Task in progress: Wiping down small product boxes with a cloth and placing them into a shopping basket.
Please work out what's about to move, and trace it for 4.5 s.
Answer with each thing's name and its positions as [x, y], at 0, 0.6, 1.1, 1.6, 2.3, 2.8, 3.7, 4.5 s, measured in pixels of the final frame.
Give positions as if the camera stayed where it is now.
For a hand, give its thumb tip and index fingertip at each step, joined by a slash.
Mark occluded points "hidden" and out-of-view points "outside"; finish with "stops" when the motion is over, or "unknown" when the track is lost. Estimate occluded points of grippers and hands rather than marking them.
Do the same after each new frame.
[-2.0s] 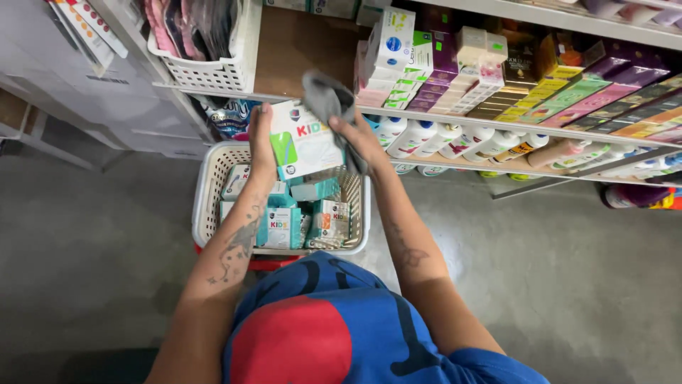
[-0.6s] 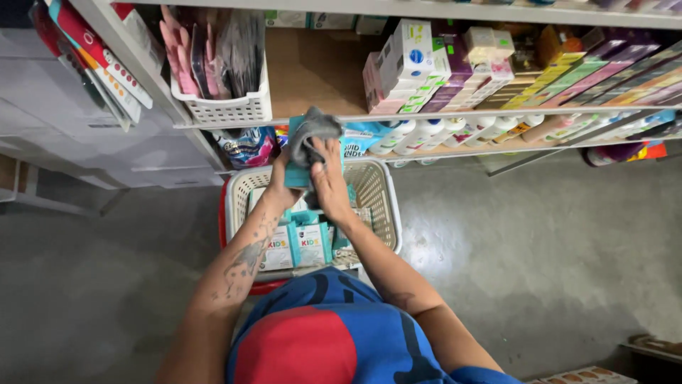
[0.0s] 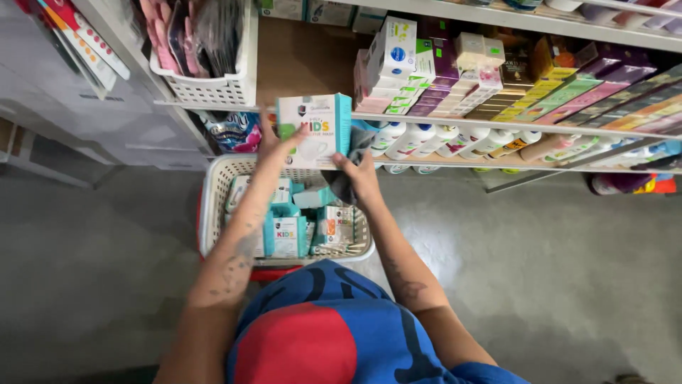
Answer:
grey cloth: [347, 171] [330, 167] [333, 115] [321, 122] [300, 97] [292, 99] [298, 106] [277, 212]
teal and white KIDS box, green picture: [312, 130] [323, 163] [299, 115] [296, 57] [283, 33] hidden hidden hidden
teal and white KIDS box, green picture: [247, 237] [247, 237] [247, 237] [247, 237] [247, 237] [247, 237] [247, 237] [256, 210]
left hand: [304, 129]/[264, 107] [322, 169]/[307, 142] [304, 135]/[269, 96] [292, 91]/[259, 63] [296, 57]/[257, 42] [290, 39]/[283, 30] [294, 87]/[293, 66] [252, 213]/[228, 196]
right hand: [337, 154]/[343, 138] [330, 130]/[326, 124] [364, 97]/[369, 85] [309, 90]/[334, 62] [300, 60]/[321, 39] [302, 44]/[314, 40] [297, 89]/[297, 74] [268, 217]/[276, 195]

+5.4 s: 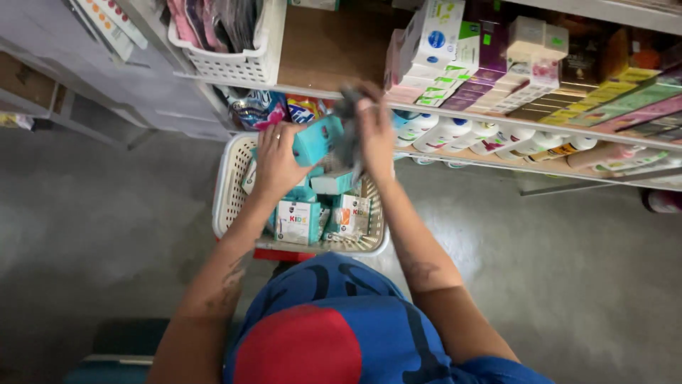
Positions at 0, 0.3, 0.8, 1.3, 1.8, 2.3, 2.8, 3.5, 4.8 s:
grey cloth: [347, 128] [323, 111] [355, 151] [323, 169] [329, 149] [331, 165] [371, 144] [358, 119] [335, 137]
teal and white KIDS box, green picture: [318, 142] [299, 128] [320, 142] [317, 126] [308, 135] [312, 111] [334, 129] [333, 140] [332, 100]
left hand: [319, 158]/[305, 131] [314, 111]/[294, 105] [291, 109]/[297, 115] [318, 138]/[288, 97] [285, 112]/[313, 108] [284, 106]/[299, 86] [320, 119]/[285, 84] [338, 155]/[324, 115] [323, 111]/[321, 85]
right hand: [360, 110]/[360, 96] [319, 129]/[327, 96] [337, 142]/[356, 115] [331, 153]/[347, 114] [314, 159]/[322, 119] [348, 158]/[332, 150] [348, 150]/[374, 112] [361, 89]/[363, 73] [350, 123]/[360, 96]

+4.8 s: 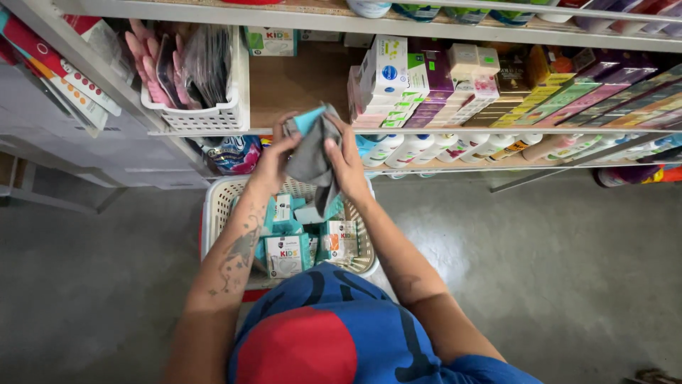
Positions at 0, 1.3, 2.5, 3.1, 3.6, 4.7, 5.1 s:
grey cloth: [313, 158] [339, 135] [306, 113] [308, 94] [312, 250] [342, 144] [308, 143]
teal and white KIDS box, green picture: [306, 126] [304, 105] [284, 57] stops
teal and white KIDS box: [287, 256] [287, 256] [287, 256] [287, 256] [294, 260] [311, 178] [281, 173]
left hand: [299, 136]/[294, 114] [305, 121]/[255, 92] [298, 81]/[259, 57] [292, 107]/[271, 86] [290, 270]/[273, 268] [310, 174]/[286, 163] [280, 152]/[272, 145]
right hand: [325, 143]/[331, 118] [321, 144]/[341, 111] [306, 69]/[322, 64] [302, 78]/[324, 63] [306, 249]/[322, 224] [351, 129]/[349, 128] [313, 144]/[320, 118]

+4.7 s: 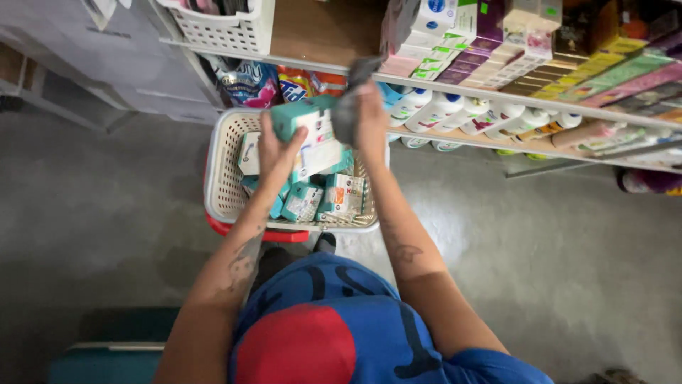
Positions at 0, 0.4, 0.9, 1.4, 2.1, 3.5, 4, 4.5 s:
grey cloth: [352, 105] [314, 96] [335, 99] [339, 113] [320, 102] [381, 110] [344, 116] [339, 76]
teal and white KIDS box: [311, 137] [279, 125] [283, 108] [312, 96] [304, 74] [327, 107] [324, 108] [309, 85]
left hand: [311, 132]/[287, 117] [281, 102]/[274, 93] [274, 82]/[277, 70] [336, 110]/[285, 62] [302, 80]/[302, 65] [328, 119]/[310, 75] [332, 121]/[325, 91] [327, 86]/[307, 81]
right hand: [365, 89]/[362, 87] [319, 99]/[331, 69] [338, 100]/[351, 83] [342, 110]/[361, 89] [329, 117]/[339, 86] [388, 87]/[395, 67] [353, 75]/[349, 55] [341, 92]/[334, 92]

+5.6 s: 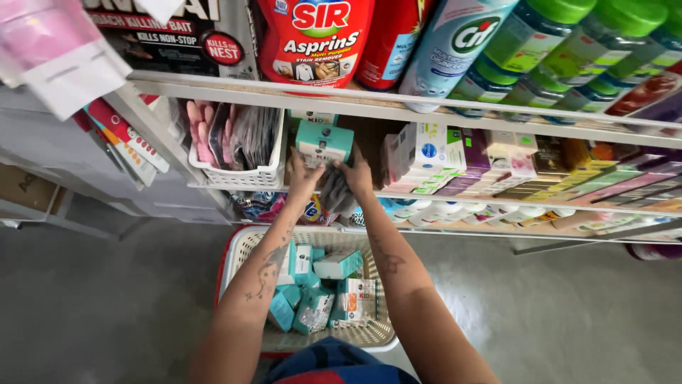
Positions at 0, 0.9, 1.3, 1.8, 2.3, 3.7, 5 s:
grey cloth: [337, 189] [326, 181] [315, 248] [293, 293] [367, 261] [379, 241] [379, 239]
teal and white KIDS box: [324, 144] [315, 138] hidden hidden hidden [313, 115] [313, 115]
teal and white KIDS box, purple picture: [281, 265] [281, 265] [281, 265] [282, 266] [313, 251] [352, 215] [352, 227]
left hand: [324, 165]/[293, 146] [320, 158]/[293, 138] [293, 247]/[294, 230] [272, 283]/[267, 284] [312, 267]/[295, 246] [323, 195]/[321, 185] [332, 201]/[352, 189]
right hand: [334, 161]/[352, 136] [328, 148]/[347, 141] [317, 229]/[323, 224] [289, 275]/[313, 264] [368, 252]/[368, 247] [375, 210]/[371, 197] [387, 213]/[386, 185]

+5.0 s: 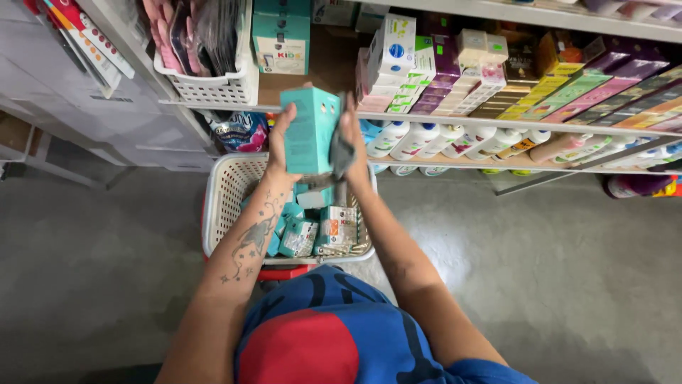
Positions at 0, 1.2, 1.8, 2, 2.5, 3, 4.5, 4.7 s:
grey cloth: [341, 149] [387, 134] [344, 155] [338, 136] [304, 113] [292, 99] [286, 228] [306, 198]
teal and white KIDS box, purple picture: [310, 130] [325, 149] [310, 124] [311, 95] [275, 65] [275, 58] hidden [287, 75]
teal and white KIDS box, orange picture: [273, 241] [273, 241] [273, 241] [273, 241] [273, 241] [273, 241] [261, 218] [273, 196]
left hand: [289, 106]/[312, 97] [325, 161]/[300, 128] [306, 142]/[280, 109] [306, 116]/[278, 70] [276, 90]/[261, 78] [272, 78]/[260, 64] [259, 224]/[240, 210] [272, 199]/[259, 175]
right hand: [346, 117]/[349, 95] [398, 115]/[403, 93] [347, 139]/[352, 94] [319, 124]/[335, 78] [286, 86]/[308, 55] [287, 86]/[308, 72] [277, 224]/[284, 204] [302, 196]/[297, 171]

